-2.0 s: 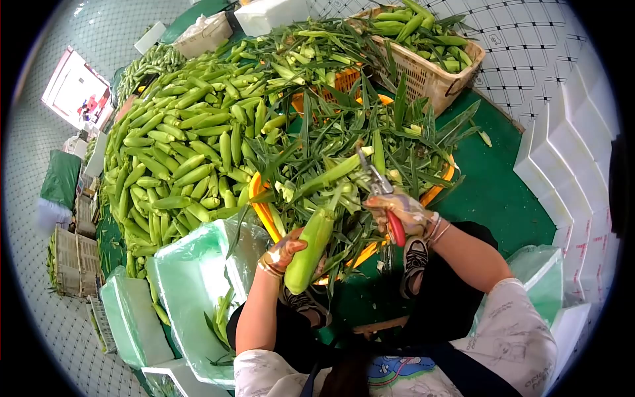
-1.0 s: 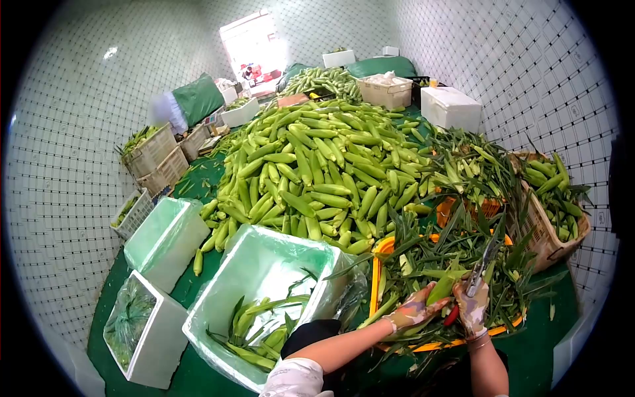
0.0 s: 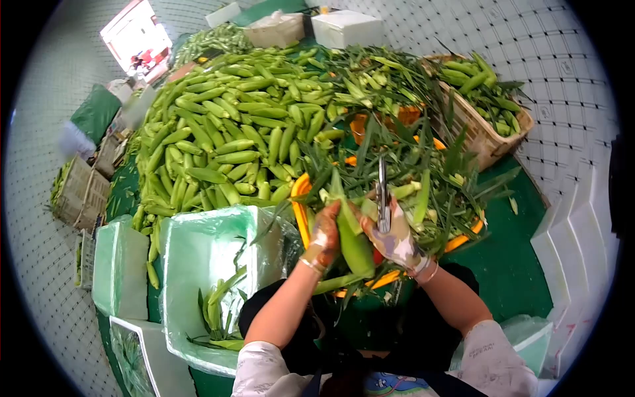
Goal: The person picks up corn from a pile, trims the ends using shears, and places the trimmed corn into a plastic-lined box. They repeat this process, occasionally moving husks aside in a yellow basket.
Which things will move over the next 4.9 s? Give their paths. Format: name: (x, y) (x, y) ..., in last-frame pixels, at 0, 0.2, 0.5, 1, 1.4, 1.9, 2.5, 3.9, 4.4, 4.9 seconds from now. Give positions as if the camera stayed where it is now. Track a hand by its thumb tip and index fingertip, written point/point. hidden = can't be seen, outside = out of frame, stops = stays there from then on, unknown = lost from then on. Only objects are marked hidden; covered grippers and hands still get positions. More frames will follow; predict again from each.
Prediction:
red-handled shears: (382, 213) (377, 208) (413, 200) (348, 250) (346, 251) (351, 245) (399, 201) (334, 239) (388, 229) (379, 259)
green ear of corn: (353, 241) (352, 249) (262, 206) (307, 223) (303, 212) (300, 208) (216, 206) hidden hidden hidden
green ear of corn: hidden hidden hidden hidden hidden hidden hidden (248, 235) (369, 231) (323, 197)
left hand: (337, 200)/(350, 209) (320, 196)/(336, 200) (206, 194)/(224, 190) (270, 176)/(288, 179) (311, 207)/(304, 202) (298, 193)/(292, 190) (192, 197)/(204, 189) (288, 261)/(289, 245) (350, 208)/(340, 197) (267, 192)/(280, 181)
right hand: (364, 217)/(371, 200) (358, 214)/(364, 210) (399, 204)/(404, 203) (334, 265)/(340, 233) (335, 259)/(341, 230) (337, 261)/(334, 246) (391, 213)/(406, 185) (333, 239)/(321, 242) (377, 253)/(380, 210) (372, 267)/(383, 241)

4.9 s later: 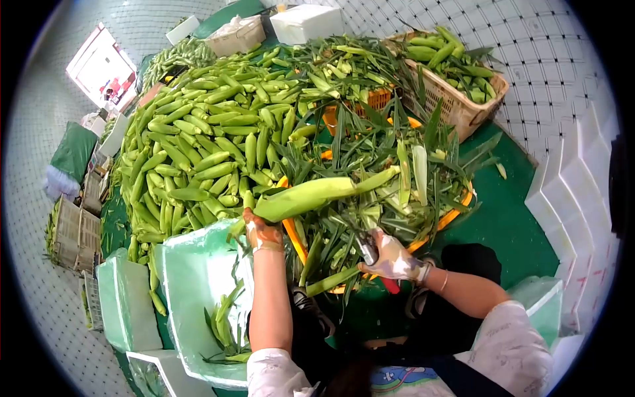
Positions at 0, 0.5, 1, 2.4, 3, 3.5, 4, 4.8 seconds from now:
red-handled shears: (369, 251) (376, 238) (392, 244) (395, 231) (399, 224) (394, 194) (441, 172) (401, 179)
green ear of corn: (303, 198) (328, 212) (347, 241) (348, 225) (335, 253) (336, 241) (160, 181) hidden
left hand: (246, 203)/(258, 189) (282, 210)/(290, 207) (329, 190)/(345, 194) (346, 243)/(340, 218) (336, 244)/(341, 236) (319, 220)/(326, 222) (153, 186)/(149, 184) (243, 326)/(230, 315)
right hand: (363, 261)/(370, 232) (364, 251)/(378, 229) (382, 249)/(373, 247) (389, 251)/(393, 248) (389, 232)/(386, 234) (385, 198)/(377, 199) (433, 165)/(437, 157) (393, 186)/(406, 159)

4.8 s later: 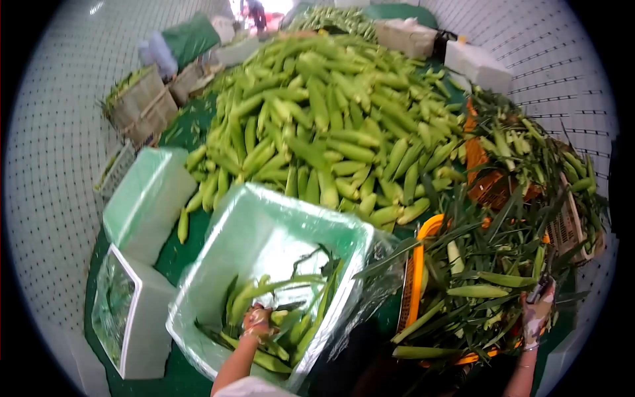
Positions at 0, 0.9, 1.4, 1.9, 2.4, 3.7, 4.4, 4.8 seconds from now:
red-handled shears: (537, 292) (550, 327) (501, 356) (516, 364) (540, 325) (512, 323) (535, 340) (511, 353)
green ear of corn: (275, 319) (493, 342) (484, 329) (489, 360) (429, 296) hidden hidden hidden
green ear of corn: hidden hidden hidden hidden hidden (270, 315) (535, 318) (483, 314)
left hand: (277, 331)/(270, 310) (506, 331)/(502, 303) (480, 338)/(490, 310) (502, 364)/(499, 345) (429, 243)/(435, 254) (282, 331)/(271, 313) (521, 327)/(533, 306) (498, 274)/(499, 280)
right hand: (527, 294)/(551, 278) (543, 336)/(543, 318) (493, 369)/(505, 338) (508, 379)/(503, 365) (531, 339)/(525, 336) (494, 333)/(502, 320) (516, 355)/(527, 331) (500, 367)/(515, 342)

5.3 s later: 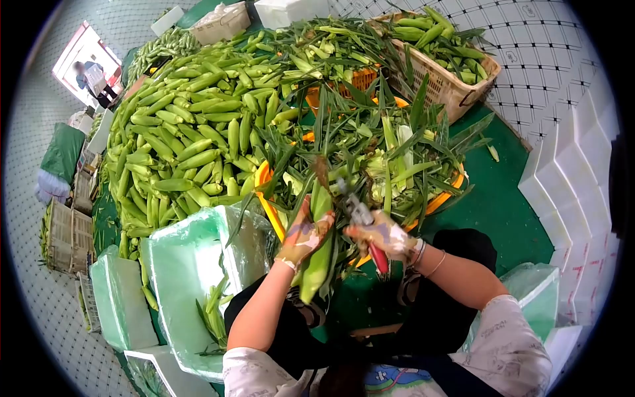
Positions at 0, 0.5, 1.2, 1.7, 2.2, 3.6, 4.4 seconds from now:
red-handled shears: (363, 220) (377, 234) (368, 263) (363, 223) (356, 197) (357, 154) hidden
green ear of corn: (319, 241) (303, 242) (291, 201) (314, 197) (335, 245) (200, 194) hidden
left hand: (300, 203)/(310, 196) (325, 236)/(319, 211) (239, 194)/(255, 185) (265, 198)/(280, 191) (317, 202)/(326, 198) (165, 210)/(177, 199) (359, 214)/(355, 194)
right hand: (350, 229)/(356, 227) (367, 247)/(374, 215) (356, 280)/(363, 253) (352, 239)/(364, 226) (341, 205)/(339, 204) (338, 165)/(345, 152) (368, 193)/(389, 176)

